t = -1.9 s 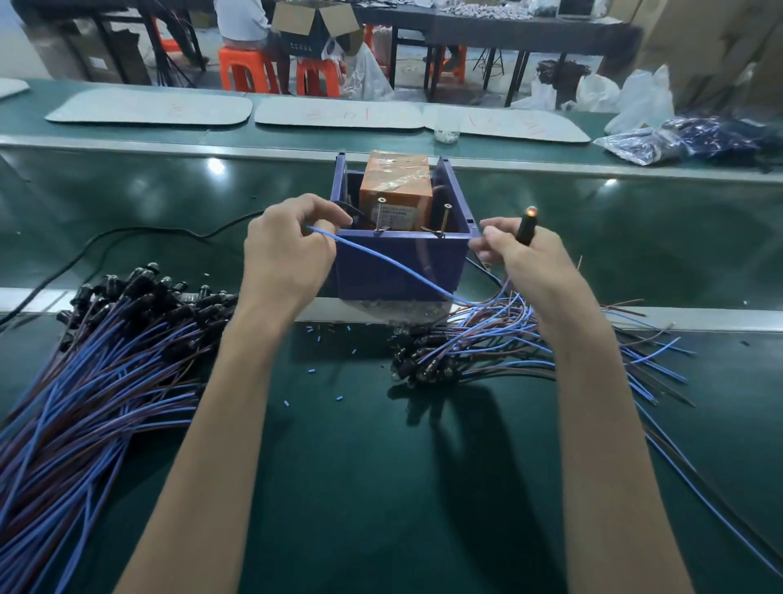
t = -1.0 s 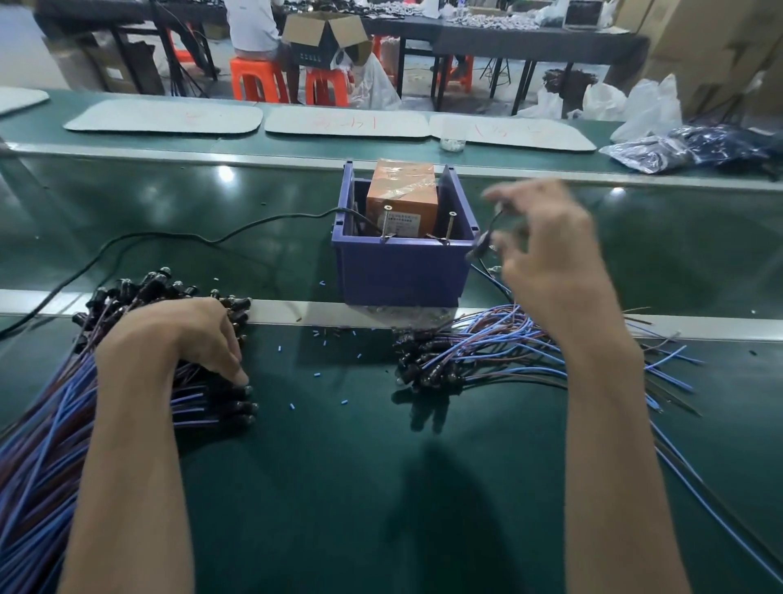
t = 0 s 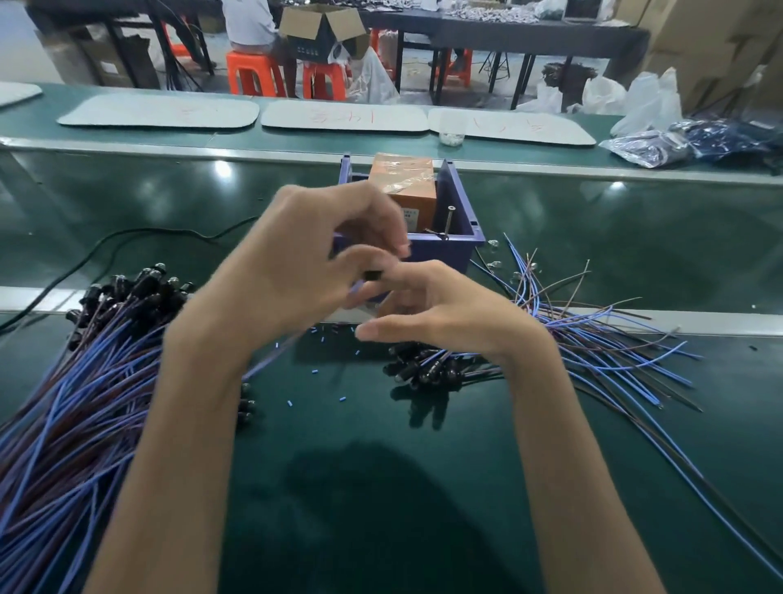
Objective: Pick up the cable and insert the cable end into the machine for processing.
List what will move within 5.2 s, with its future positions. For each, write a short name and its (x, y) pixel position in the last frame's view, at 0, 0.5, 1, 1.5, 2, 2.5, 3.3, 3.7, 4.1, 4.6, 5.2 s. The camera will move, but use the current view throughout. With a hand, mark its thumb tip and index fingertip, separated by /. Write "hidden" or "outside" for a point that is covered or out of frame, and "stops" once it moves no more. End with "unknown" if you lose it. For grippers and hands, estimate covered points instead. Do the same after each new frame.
blue and brown cable with black bulb socket: (284, 345) (412, 246) (427, 242) (463, 281) (455, 309) (454, 294) (490, 265) (497, 265) (494, 278) (495, 290) (497, 293)
left hand: (389, 263)/(404, 252) (444, 266)/(408, 202) (389, 254)/(374, 271) (391, 242)/(387, 240) (434, 247)/(420, 232) (392, 226)/(370, 228) (283, 167)/(288, 191) (307, 234)/(333, 201) (309, 235)/(341, 218) (309, 235)/(347, 228) (305, 238)/(343, 240)
right hand: (355, 335)/(344, 302) (453, 190)/(409, 223) (534, 135)/(444, 197) (497, 167)/(467, 204) (410, 250)/(415, 235) (432, 223)/(444, 226) (548, 156)/(491, 182) (519, 192)/(508, 196) (499, 233)/(482, 222) (484, 245)/(468, 233) (480, 247)/(465, 237)

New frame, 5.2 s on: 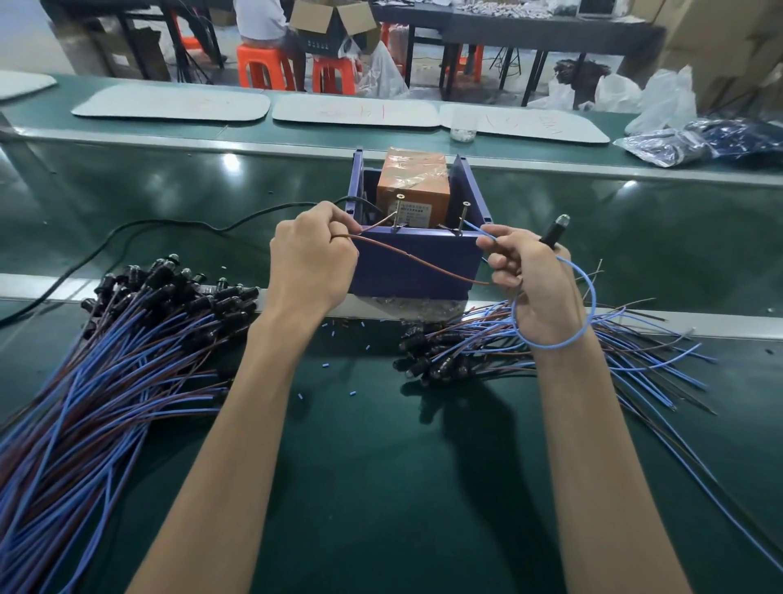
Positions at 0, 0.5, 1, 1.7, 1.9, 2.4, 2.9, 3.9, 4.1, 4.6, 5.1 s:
blue and brown cable with black bulb socket: (511, 290) (513, 291) (513, 291) (514, 293) (520, 301) (472, 338) (495, 251) (548, 242) (480, 316) (502, 276) (482, 306)
left hand: (319, 231)/(357, 234) (324, 231)/(364, 237) (325, 232)/(366, 240) (336, 239)/(370, 252) (350, 266)/(371, 281) (358, 278)/(379, 281) (341, 339)/(356, 276) (270, 346)/(255, 329) (268, 351)/(266, 330) (269, 333)/(270, 313) (305, 296)/(303, 282)
right hand: (494, 243)/(479, 233) (500, 240)/(487, 235) (497, 239)/(486, 234) (494, 241)/(479, 233) (490, 238)/(475, 234) (525, 231)/(505, 216) (594, 164)/(527, 211) (474, 269)/(442, 261) (443, 327)/(430, 314) (487, 280)/(481, 270) (474, 322)/(471, 294)

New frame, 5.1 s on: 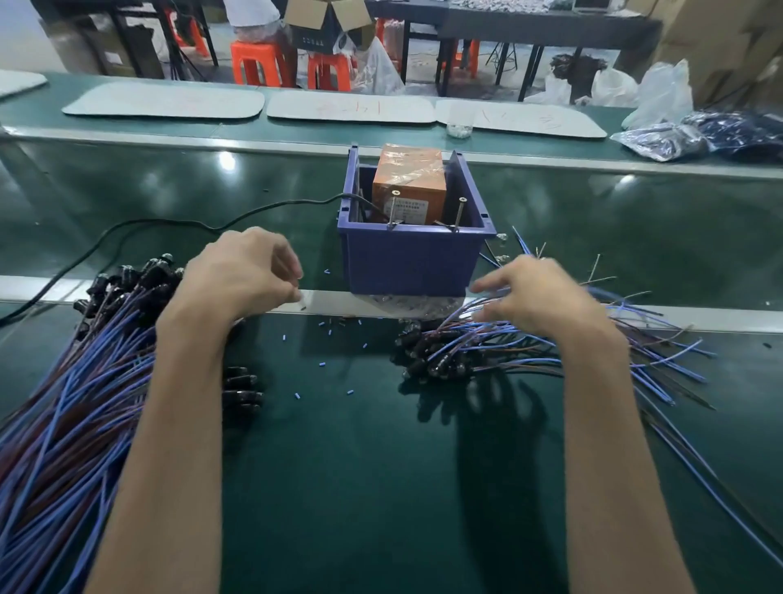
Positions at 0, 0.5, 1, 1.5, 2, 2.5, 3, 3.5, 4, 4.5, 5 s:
blue and brown cable with black bulb socket: hidden hidden (242, 383) (354, 327) (417, 243) (458, 215) (491, 238) (477, 231) (491, 283) (489, 258) (476, 234)
left hand: (300, 295)/(299, 281) (373, 281)/(371, 268) (440, 273)/(434, 260) (466, 233)/(445, 205) (412, 270)/(382, 279) (379, 260)/(355, 267) (406, 243)/(383, 246) (421, 287)/(401, 285) (457, 335)/(443, 317) (450, 321)/(460, 317) (430, 269)/(428, 278)
right hand: (471, 319)/(468, 291) (505, 333)/(492, 298) (481, 279)/(473, 238) (430, 248)/(415, 252) (521, 155)/(494, 177) (614, 138)/(583, 165) (600, 156)/(596, 187) (602, 145)/(560, 183) (683, 139)/(582, 169) (666, 115)/(577, 153) (560, 152)/(540, 176)

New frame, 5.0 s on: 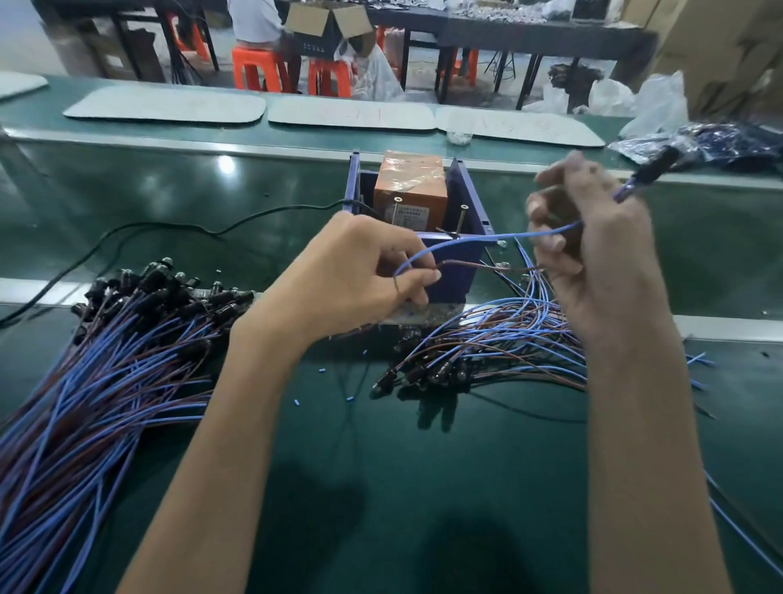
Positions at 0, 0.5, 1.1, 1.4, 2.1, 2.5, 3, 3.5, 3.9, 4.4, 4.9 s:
blue and brown cable with black bulb socket: (477, 242) (493, 309) (479, 236) (489, 233) (503, 260) (505, 273) (501, 281) stops
left hand: (431, 276)/(429, 285) (463, 256)/(469, 238) (353, 152)/(369, 216) (337, 184)/(351, 219) (339, 192)/(370, 190) (344, 197)/(361, 186) (341, 216)/(366, 211) (333, 216)/(362, 214) (338, 217)/(368, 222) (335, 233)/(365, 225) (341, 228)/(367, 219)
right hand: (561, 162)/(541, 186) (443, 266)/(432, 244) (534, 162)/(485, 201) (561, 148)/(503, 193) (585, 167)/(537, 175) (538, 194)/(517, 194) (527, 235)/(501, 221) (515, 242)/(489, 228) (511, 246)/(488, 231) (512, 247)/(484, 235) (514, 238)/(494, 229)

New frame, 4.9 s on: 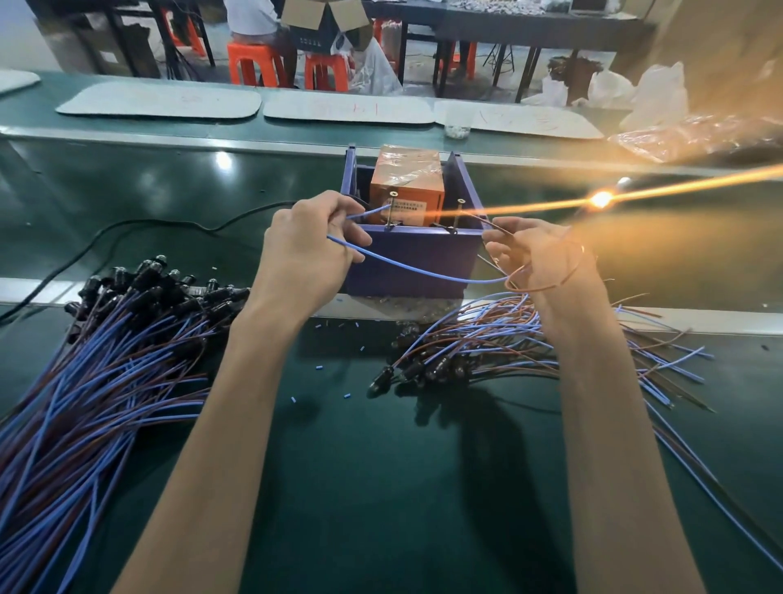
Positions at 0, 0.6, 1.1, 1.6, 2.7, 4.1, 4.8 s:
blue and brown cable with black bulb socket: (502, 279) (486, 287) (528, 213) (530, 200) (474, 312) hidden hidden
left hand: (337, 223)/(364, 214) (330, 260)/(362, 268) (360, 329)/(354, 310) (364, 316)/(352, 312) (254, 389)/(243, 359) (269, 325)/(261, 305) (306, 304)/(305, 291)
right hand: (513, 232)/(493, 223) (507, 219)/(496, 231) (618, 178)/(600, 188) (614, 174)/(597, 145) (475, 302)/(470, 279) (424, 358)/(398, 325) (395, 370)/(389, 360)

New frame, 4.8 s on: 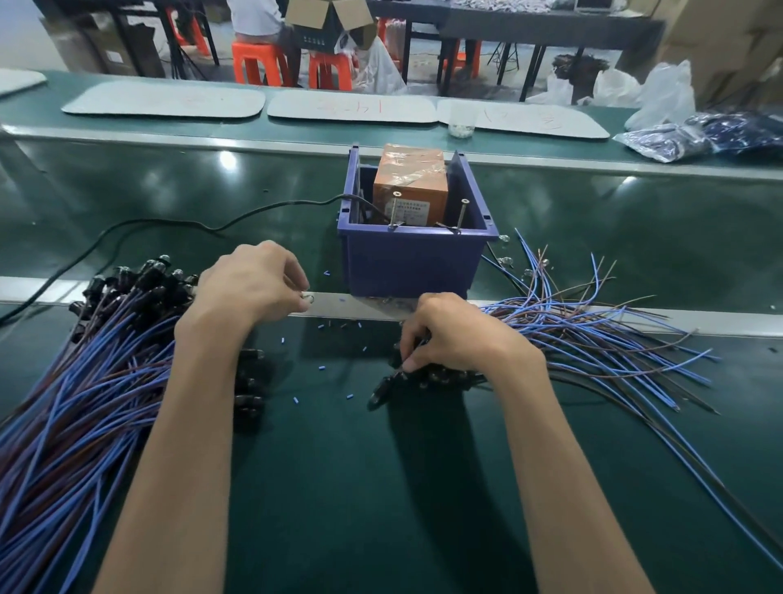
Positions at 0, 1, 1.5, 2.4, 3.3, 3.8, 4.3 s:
blue and brown cable with black bulb socket: hidden (434, 248) (369, 261) (440, 286) (464, 356) (466, 342) (468, 329)
left hand: (309, 304)/(308, 291) (453, 259)/(459, 221) (374, 314)/(348, 297) (362, 256)/(340, 264) (413, 296)/(443, 295) (426, 272)/(465, 260) (439, 238)/(452, 208)
right hand: (398, 371)/(392, 361) (401, 279)/(395, 290) (437, 211)/(424, 219) (489, 170)/(489, 224) (423, 262)/(428, 242) (437, 246)/(436, 234) (431, 239)/(438, 223)

